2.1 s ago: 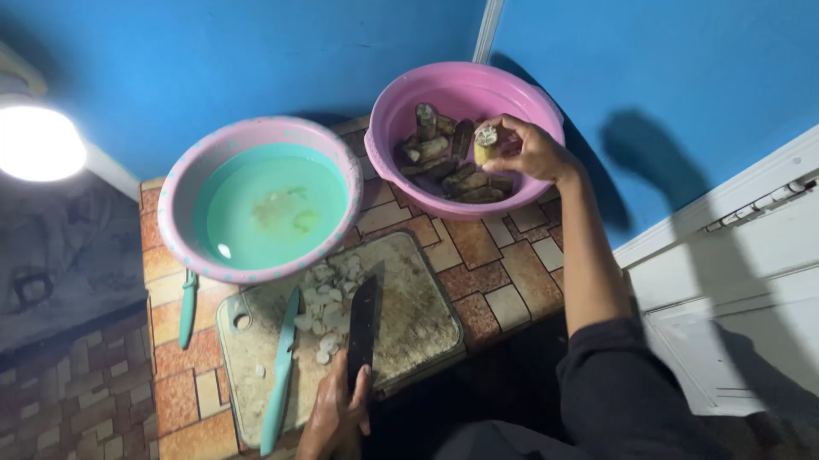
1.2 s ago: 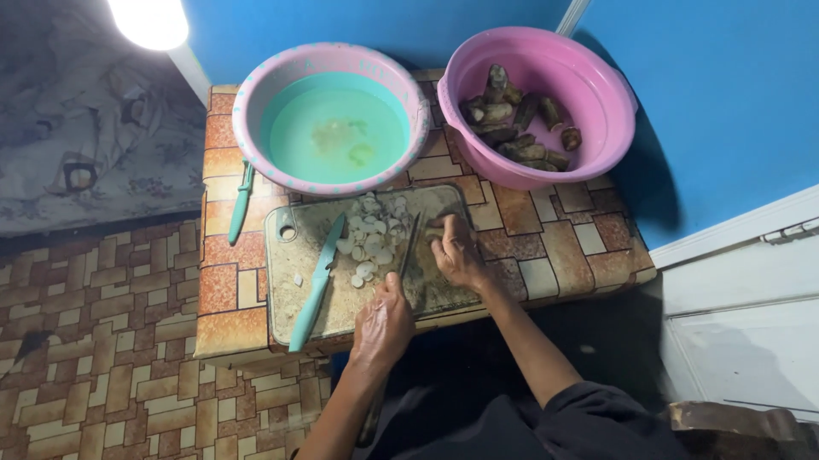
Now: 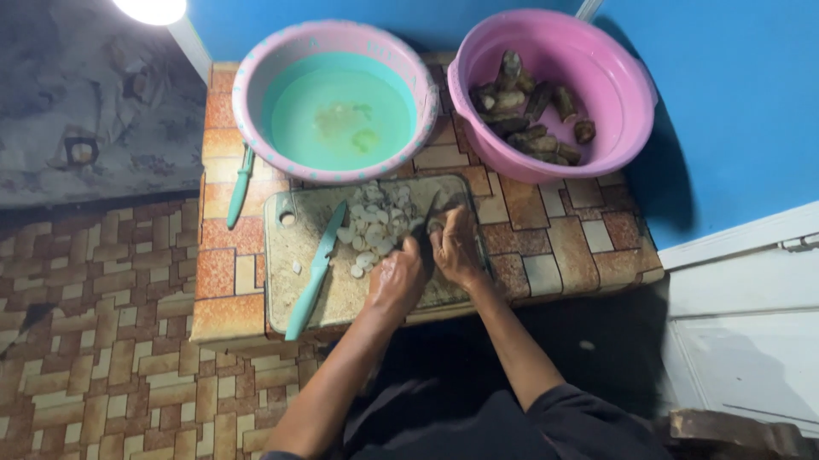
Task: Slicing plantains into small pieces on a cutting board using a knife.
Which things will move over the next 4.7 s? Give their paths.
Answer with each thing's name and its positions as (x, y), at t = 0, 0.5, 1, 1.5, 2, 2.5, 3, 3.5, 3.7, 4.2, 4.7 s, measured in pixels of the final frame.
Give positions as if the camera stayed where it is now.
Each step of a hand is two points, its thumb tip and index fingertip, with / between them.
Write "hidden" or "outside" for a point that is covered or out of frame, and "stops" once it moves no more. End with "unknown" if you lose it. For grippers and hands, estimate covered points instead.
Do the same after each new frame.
large dark-bladed knife: (424, 227) (419, 256) (423, 231) (425, 224) (421, 249) (422, 242) (427, 237) (425, 252) (425, 247) (425, 236) (422, 259)
left hand: (412, 265)/(411, 257) (398, 297)/(400, 291) (405, 274)/(404, 257) (414, 259)/(414, 251) (407, 304)/(406, 288) (412, 293)/(410, 279) (412, 272)/(409, 270) (405, 300)/(403, 275) (411, 295)/(406, 264) (408, 279)/(404, 249) (402, 306)/(404, 291)
right hand: (436, 235)/(443, 221) (438, 227)/(446, 222) (436, 232)/(455, 207) (440, 232)/(446, 217) (434, 233)/(451, 216) (439, 228)/(449, 222) (443, 229)/(453, 218) (443, 227)/(451, 219) stops

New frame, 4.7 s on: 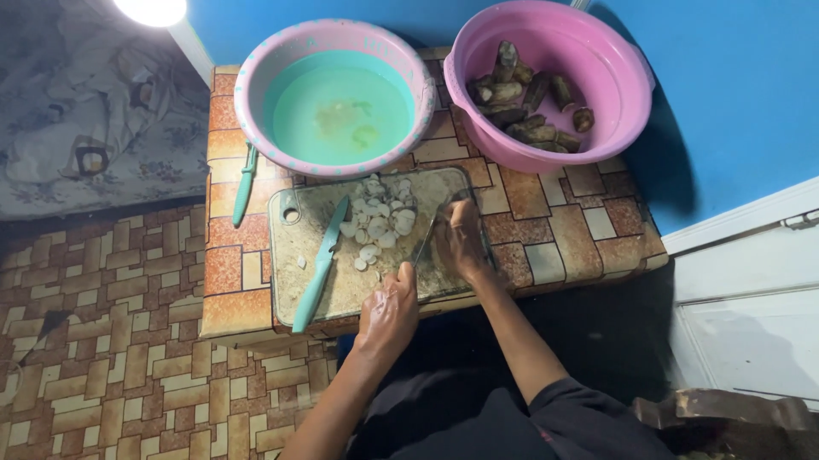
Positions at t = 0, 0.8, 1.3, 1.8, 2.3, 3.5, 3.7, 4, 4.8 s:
large dark-bladed knife: (422, 249) (429, 227) (415, 234) (420, 247) (427, 227) (404, 244) (410, 242) (411, 248) (416, 232)
left hand: (403, 296)/(405, 281) (418, 265)/(414, 248) (400, 272)/(399, 260) (396, 295)/(402, 286) (405, 271)/(407, 252) (396, 285)/(392, 270) (400, 293)/(397, 283) (398, 301)/(396, 287) (400, 277)/(396, 249)

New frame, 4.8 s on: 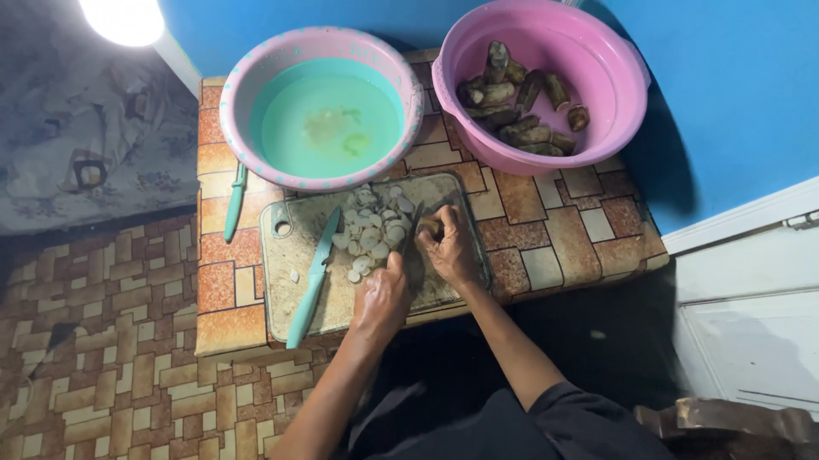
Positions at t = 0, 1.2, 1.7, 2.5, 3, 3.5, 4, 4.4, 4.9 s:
large dark-bladed knife: (409, 240) (406, 235) (408, 256) (410, 230) (408, 251) (414, 234) (421, 213) (423, 215) (410, 249)
left hand: (395, 287)/(389, 259) (398, 284)/(393, 267) (389, 301)/(392, 292) (402, 278)/(398, 260) (386, 304)/(389, 295) (393, 275)/(393, 263) (412, 248)/(409, 242) (411, 246)/(413, 244) (398, 299)/(396, 283)

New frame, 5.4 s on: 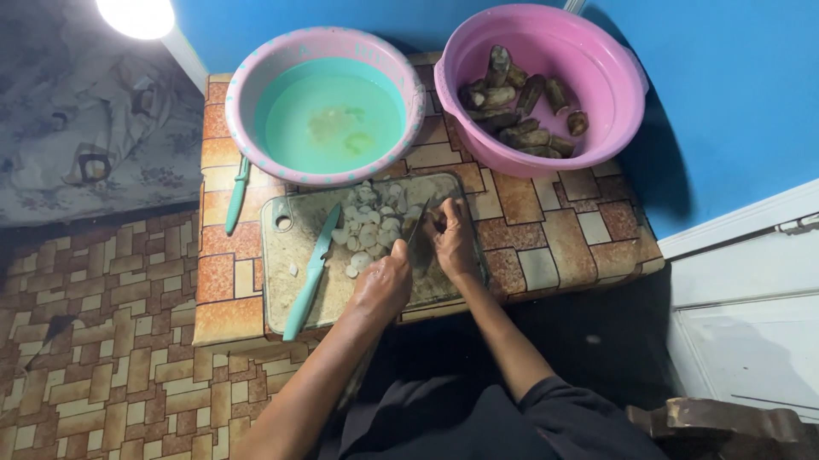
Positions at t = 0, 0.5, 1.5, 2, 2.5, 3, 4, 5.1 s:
large dark-bladed knife: (415, 231) (401, 241) (421, 223) (409, 240) (415, 240) (424, 215) (412, 246) (398, 231)
left hand: (401, 275)/(397, 258) (385, 284)/(386, 262) (409, 261)/(405, 251) (391, 285)/(388, 266) (393, 285)/(393, 279) (410, 248)/(409, 242) (395, 289)/(393, 270) (387, 283)/(379, 251)

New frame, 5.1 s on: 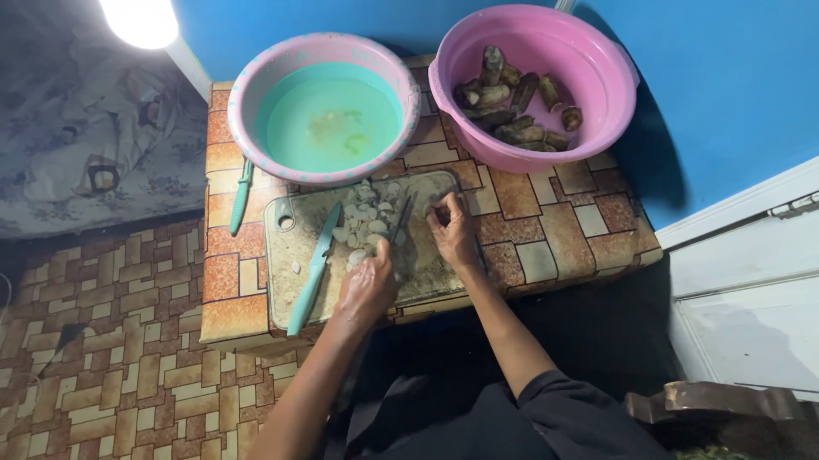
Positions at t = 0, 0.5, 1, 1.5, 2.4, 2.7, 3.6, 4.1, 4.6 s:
large dark-bladed knife: (397, 227) (413, 238) (421, 217) (417, 217) (417, 223) (418, 215) (413, 238) (419, 224) (418, 221)
left hand: (387, 278)/(379, 248) (404, 285)/(397, 263) (412, 254)/(406, 242) (398, 248)/(406, 231) (398, 259)/(398, 258) (408, 251)/(400, 227) (403, 288)/(399, 267) (407, 271)/(402, 248) (396, 257)/(400, 240)

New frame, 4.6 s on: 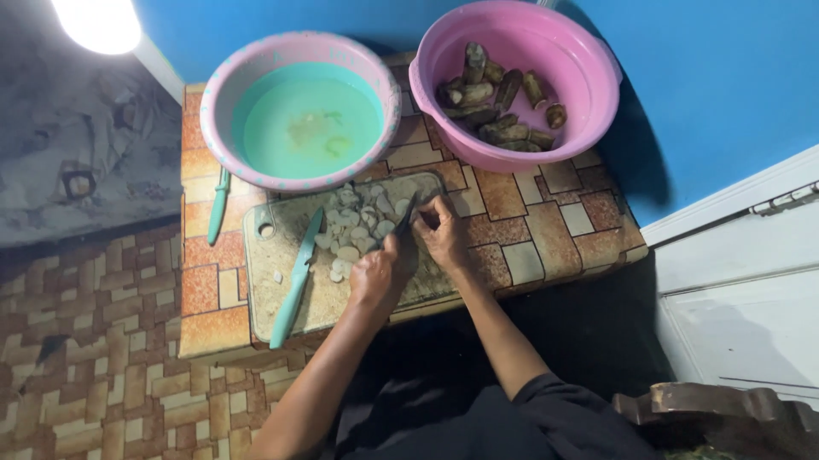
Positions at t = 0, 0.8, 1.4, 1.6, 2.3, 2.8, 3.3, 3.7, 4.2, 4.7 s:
large dark-bladed knife: (403, 225) (402, 237) (406, 219) (404, 225) (401, 240) (406, 225) (398, 242) (403, 238) (408, 222) (408, 224)
left hand: (382, 263)/(386, 245) (391, 275)/(387, 265) (408, 257)/(399, 246) (386, 264)/(394, 245) (390, 288)/(386, 270) (401, 267)/(394, 252) (391, 295)/(386, 272) (397, 284)/(392, 267) (398, 261)/(393, 251) (390, 257)/(397, 248)

